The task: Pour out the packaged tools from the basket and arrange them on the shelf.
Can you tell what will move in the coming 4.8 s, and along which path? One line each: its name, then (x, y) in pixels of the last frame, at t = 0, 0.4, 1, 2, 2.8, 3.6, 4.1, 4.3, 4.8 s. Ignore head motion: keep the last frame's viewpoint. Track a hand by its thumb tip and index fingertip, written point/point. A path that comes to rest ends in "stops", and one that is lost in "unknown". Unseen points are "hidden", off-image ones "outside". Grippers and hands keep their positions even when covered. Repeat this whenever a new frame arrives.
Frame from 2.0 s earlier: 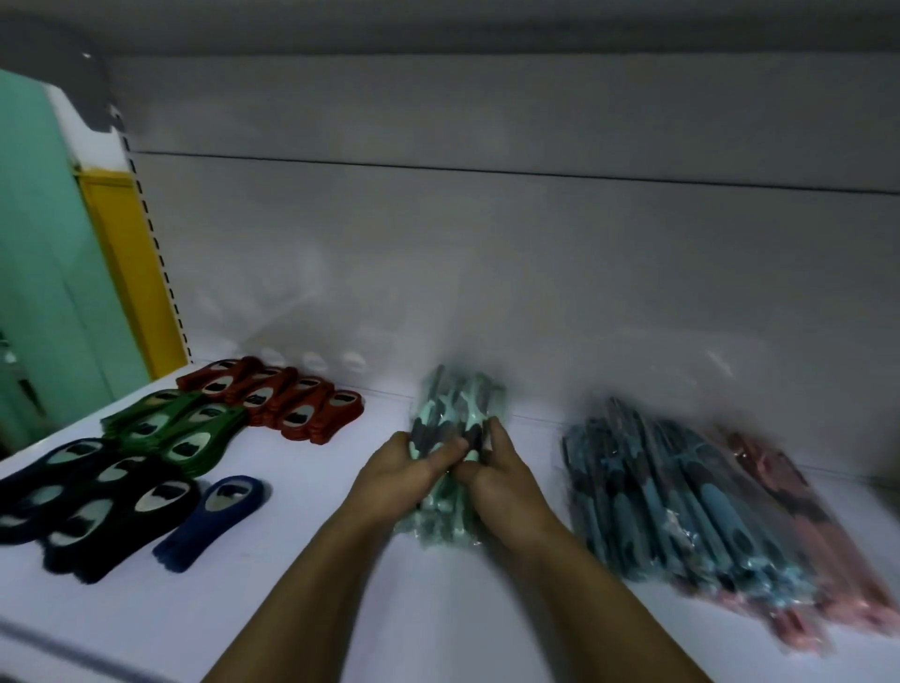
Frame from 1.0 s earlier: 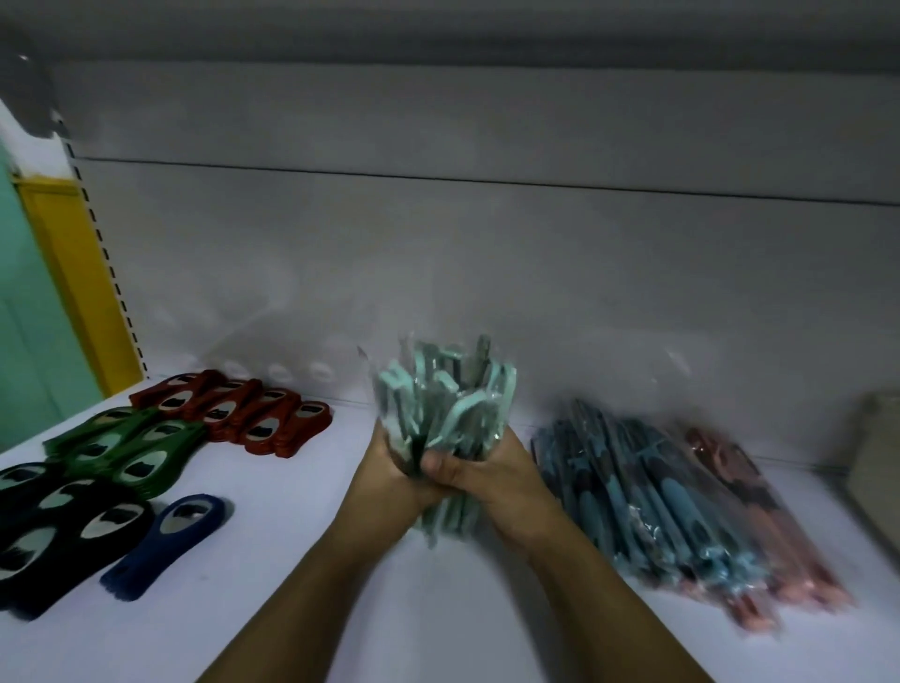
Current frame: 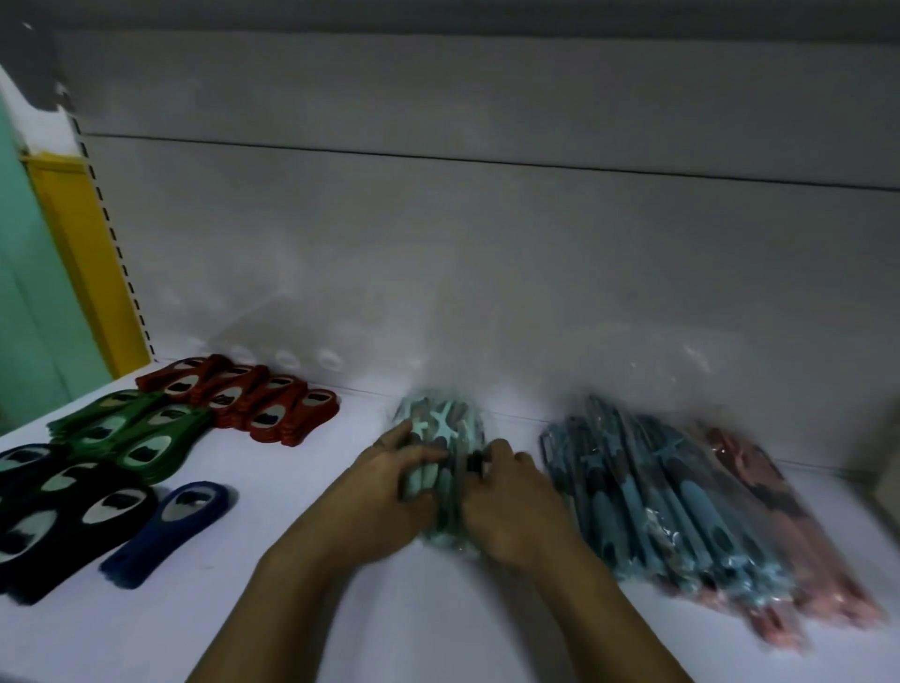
bunch of packaged mint green peelers: (443, 458) (438, 449) (431, 455) (422, 456) (414, 456) (408, 447) (411, 441) (408, 445) (401, 448)
left hand: (430, 488)/(445, 441) (441, 482)/(430, 422) (394, 522)/(403, 449) (362, 485)/(383, 478) (376, 524)/(378, 451) (412, 514)/(413, 446) (423, 503)/(429, 442) (424, 505)/(427, 445) (502, 535)/(497, 463)
right hand: (462, 467)/(475, 454) (450, 462)/(482, 457) (437, 543)/(457, 452) (411, 539)/(424, 429) (415, 524)/(428, 446) (414, 529)/(415, 454) (420, 507)/(415, 455) (422, 510)/(422, 464) (540, 519)/(545, 439)

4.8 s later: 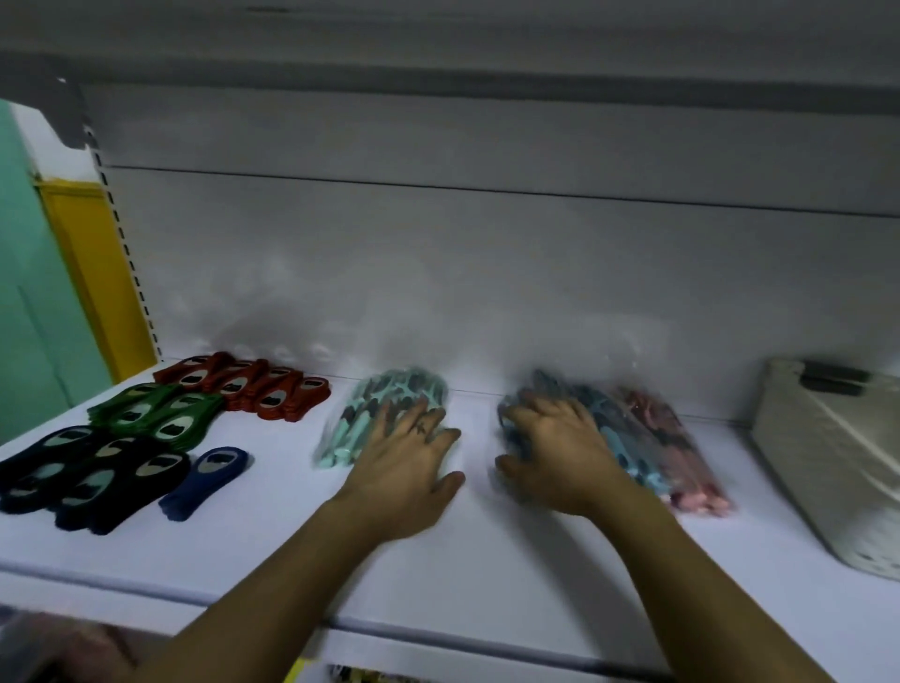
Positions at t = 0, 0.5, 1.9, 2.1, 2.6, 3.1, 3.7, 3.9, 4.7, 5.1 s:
bunch of packaged blue peelers: (588, 430) (582, 444) (563, 435) (563, 436) (554, 432) (545, 421) (524, 396) (519, 405) (525, 432) (529, 430)
left hand: (465, 466)/(462, 418) (569, 423)/(543, 432) (592, 417)/(575, 440) (587, 405)/(580, 432) (579, 400)/(563, 428) (582, 421)/(569, 410) (555, 445)/(514, 376) (552, 464)/(524, 401) (546, 411)/(533, 423) (568, 474)/(528, 403)
right hand: (493, 453)/(498, 398) (619, 413)/(624, 413) (595, 408)/(588, 415) (573, 403)/(584, 418) (571, 382)/(545, 396) (563, 375)/(525, 393) (529, 421)/(540, 373) (513, 435)/(531, 388) (531, 387)/(514, 400) (561, 415)/(553, 414)

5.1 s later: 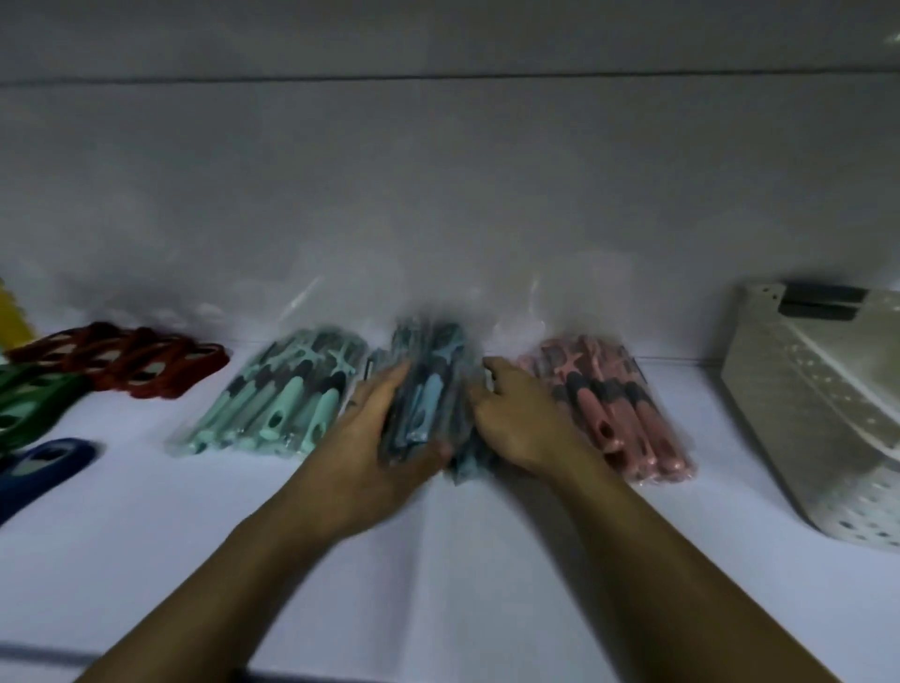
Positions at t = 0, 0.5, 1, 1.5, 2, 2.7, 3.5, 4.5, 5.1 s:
bunch of packaged blue peelers: (429, 394) (412, 396) (403, 393) (410, 394) (410, 395) (411, 393) (408, 394) (425, 384) (428, 384)
bunch of packaged pink peelers: (610, 406) (610, 406) (610, 406) (610, 406) (610, 406) (610, 406) (610, 406) (610, 406) (591, 416)
left hand: (458, 450)/(426, 360) (396, 356)/(384, 324) (395, 444)/(398, 362) (447, 458)/(446, 370) (421, 454)/(418, 369) (432, 476)/(417, 388) (464, 477)/(455, 392) (502, 467)/(492, 414) (614, 409)/(595, 400)
right hand: (468, 373)/(467, 371) (463, 392)/(463, 359) (420, 482)/(428, 362) (435, 482)/(458, 360) (429, 459)/(426, 375) (441, 468)/(450, 376) (446, 473)/(457, 401) (485, 461)/(482, 415) (611, 367)/(637, 382)

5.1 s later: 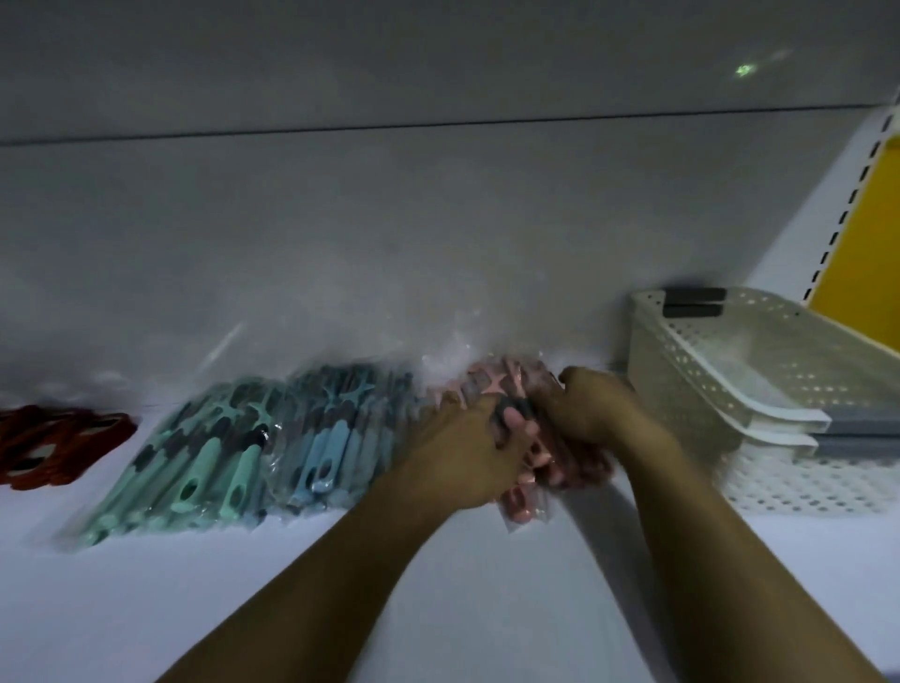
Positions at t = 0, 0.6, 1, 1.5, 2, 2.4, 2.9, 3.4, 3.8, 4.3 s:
bunch of packaged pink peelers: (517, 430) (487, 427) (483, 360) (496, 383) (489, 381) (514, 363) (507, 364) (505, 403) (498, 420) (497, 419)
left hand: (531, 422)/(517, 415) (515, 375)/(503, 406) (502, 354)/(459, 312) (491, 374)/(469, 348) (467, 358)/(475, 335) (483, 355)/(488, 317) (492, 381)/(485, 356) (495, 361)/(479, 349) (539, 445)/(503, 351) (540, 476)/(508, 394)
right hand: (528, 382)/(555, 392) (497, 371)/(473, 402) (503, 375)/(503, 321) (474, 402)/(492, 346) (473, 395)/(485, 351) (491, 393)/(493, 366) (479, 367)/(470, 361) (519, 357)/(476, 378) (535, 379)/(555, 361) (528, 393)/(549, 382)

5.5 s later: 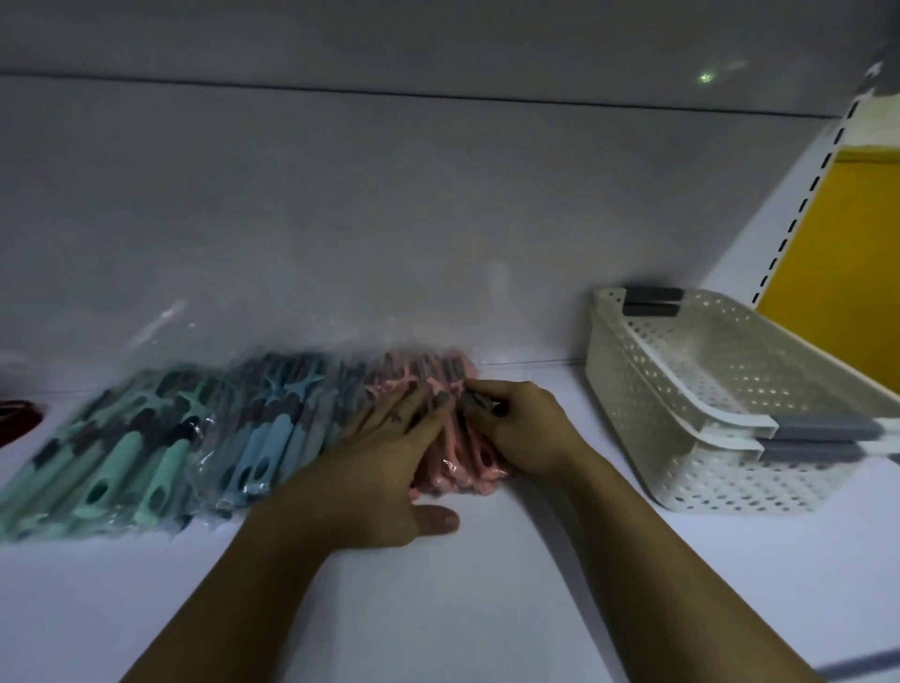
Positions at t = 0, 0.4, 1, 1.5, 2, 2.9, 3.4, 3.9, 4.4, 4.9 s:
bunch of packaged mint green peelers: (115, 449) (115, 449) (115, 449) (115, 449) (115, 449) (115, 449) (115, 449) (115, 449) (111, 444) (89, 453)
left hand: (462, 504)/(451, 380) (487, 486)/(459, 375) (464, 502)/(443, 388) (275, 501)/(260, 407) (298, 499)/(310, 423) (309, 506)/(323, 418) (247, 513)/(224, 399) (133, 503)/(133, 425) (27, 530)/(70, 456) (52, 520)/(69, 453)
right hand: (466, 401)/(463, 377) (486, 396)/(479, 374) (442, 407)/(451, 376) (362, 443)/(370, 383) (358, 460)/(373, 403) (329, 498)/(372, 430) (255, 518)/(255, 417) (182, 513)/(193, 412) (98, 473)/(129, 438) (108, 478)/(127, 404)

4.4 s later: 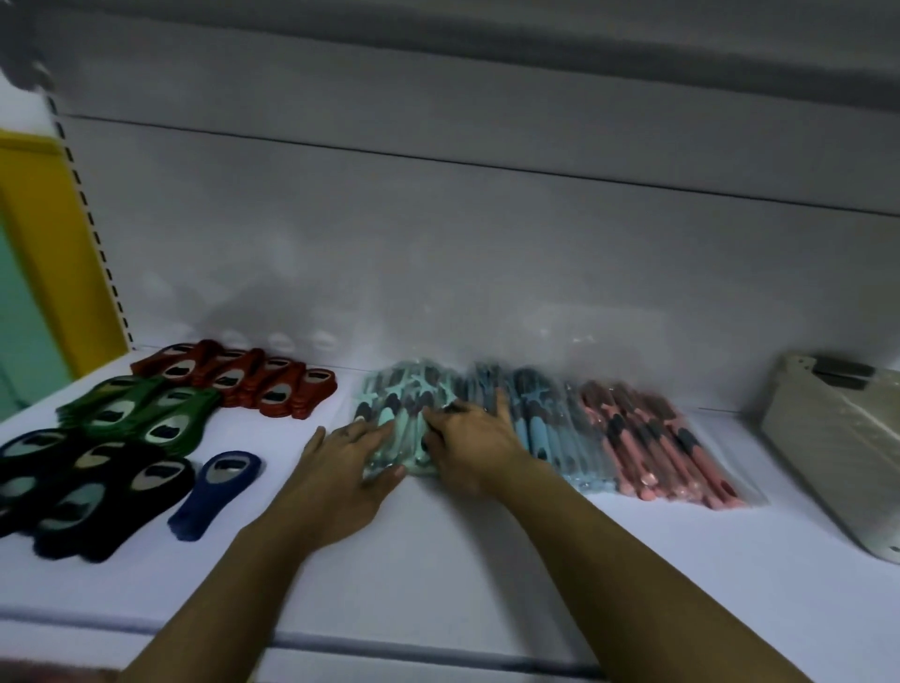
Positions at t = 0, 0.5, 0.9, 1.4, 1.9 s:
left hand: (402, 461)/(392, 417) (394, 459)/(395, 415) (355, 470)/(399, 422) (460, 474)/(468, 420) (477, 476)/(507, 422)
right hand: (424, 433)/(424, 412) (431, 437)/(431, 387) (413, 465)/(422, 402) (494, 454)/(528, 395) (555, 477)/(550, 419)

